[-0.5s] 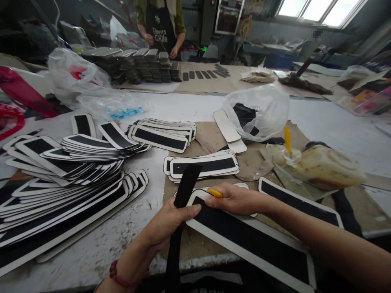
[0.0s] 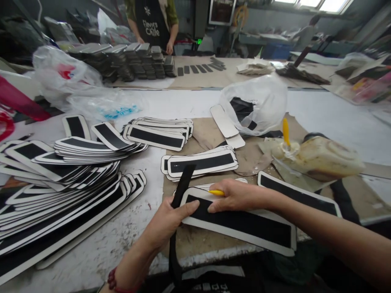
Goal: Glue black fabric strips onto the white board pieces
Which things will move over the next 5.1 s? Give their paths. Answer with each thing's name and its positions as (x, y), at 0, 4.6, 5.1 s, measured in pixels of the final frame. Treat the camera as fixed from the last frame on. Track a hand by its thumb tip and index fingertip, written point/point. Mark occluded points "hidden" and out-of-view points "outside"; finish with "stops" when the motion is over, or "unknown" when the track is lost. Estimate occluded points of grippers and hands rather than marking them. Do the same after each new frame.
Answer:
yellow-handled glue brush: (218, 193) (322, 134) (305, 140)
white board with black strip: (238, 222) (198, 162) (198, 162)
right hand: (209, 211)/(218, 208) (321, 125)/(316, 131) (299, 142)/(299, 142)

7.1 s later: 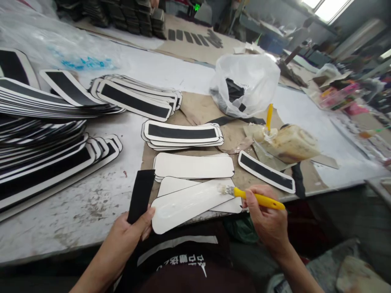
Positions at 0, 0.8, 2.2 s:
yellow-handled glue brush: (254, 197) (272, 210) (223, 211)
bunch of black fabric strips: (139, 205) (112, 219) (163, 231)
left hand: (157, 208)/(143, 231) (131, 204)/(136, 208) (186, 240)/(191, 247)
right hand: (249, 194)/(247, 198) (275, 207)/(267, 208) (210, 197)/(215, 204)

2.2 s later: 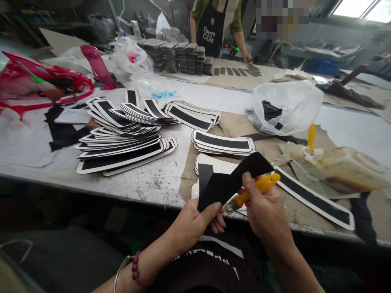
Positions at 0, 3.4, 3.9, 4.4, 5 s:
yellow-handled glue brush: (252, 191) (282, 210) (220, 189) (210, 188) (209, 188)
bunch of black fabric strips: (206, 195) (173, 182) (181, 185) (182, 183) (186, 182)
white board piece: (197, 192) (197, 192) (197, 192) (223, 182) (226, 184)
black fabric strip: (241, 175) (271, 219) (224, 204) (222, 202) (227, 203)
left hand: (223, 202)/(224, 215) (193, 186)/(193, 190) (197, 189)/(192, 193) (195, 189)/(191, 196) (199, 189)/(191, 196)
right hand: (242, 177)/(246, 188) (261, 206)/(266, 217) (212, 193)/(221, 199) (206, 190)/(211, 196) (207, 190)/(210, 195)

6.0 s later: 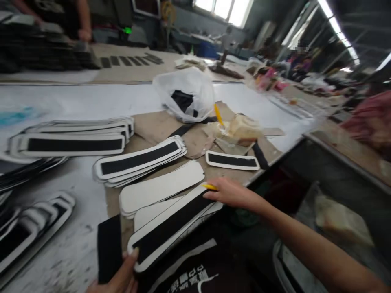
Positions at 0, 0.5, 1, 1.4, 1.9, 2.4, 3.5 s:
yellow-handled glue brush: (211, 187) (206, 189) (205, 190) (207, 185) (218, 181) (222, 191) (225, 194)
bunch of black fabric strips: (110, 251) (106, 258) (107, 256) (108, 256) (106, 258) hidden (100, 290)
left hand: (141, 228)/(140, 241) (138, 250)/(129, 269) (140, 248)/(130, 265) (140, 249)/(131, 264) (135, 250)/(128, 263) unknown
right hand: (204, 195)/(209, 195) (200, 194)/(206, 192) (200, 195)/(205, 193) (204, 191)/(210, 187) (205, 188)/(212, 189) (207, 194)/(217, 199) (212, 195)/(219, 200)

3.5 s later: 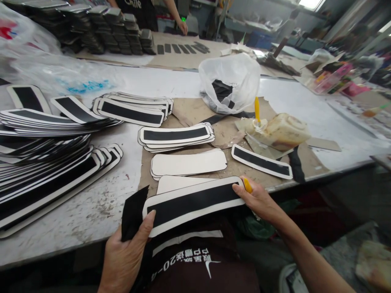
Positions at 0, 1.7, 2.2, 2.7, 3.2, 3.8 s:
yellow-handled glue brush: (249, 188) (244, 189) (238, 184) (222, 129) (232, 153) (198, 196)
bunch of black fabric strips: (133, 216) (124, 206) (123, 198) (113, 156) (141, 186) (146, 198)
white board piece: (194, 203) (188, 202) (190, 189) (171, 138) stops
black fabric strip: (194, 203) (188, 202) (190, 189) (171, 138) stops
left hand: (154, 214)/(147, 218) (151, 206)/(146, 209) (143, 196)/(144, 198) (131, 142)/(126, 148) (155, 171)/(152, 176) (159, 196)/(157, 207)
right hand: (234, 184)/(239, 192) (228, 181)/(230, 187) (222, 175)/(230, 184) (213, 129)/(222, 138) (232, 141)/(221, 153) (195, 188)/(196, 194)

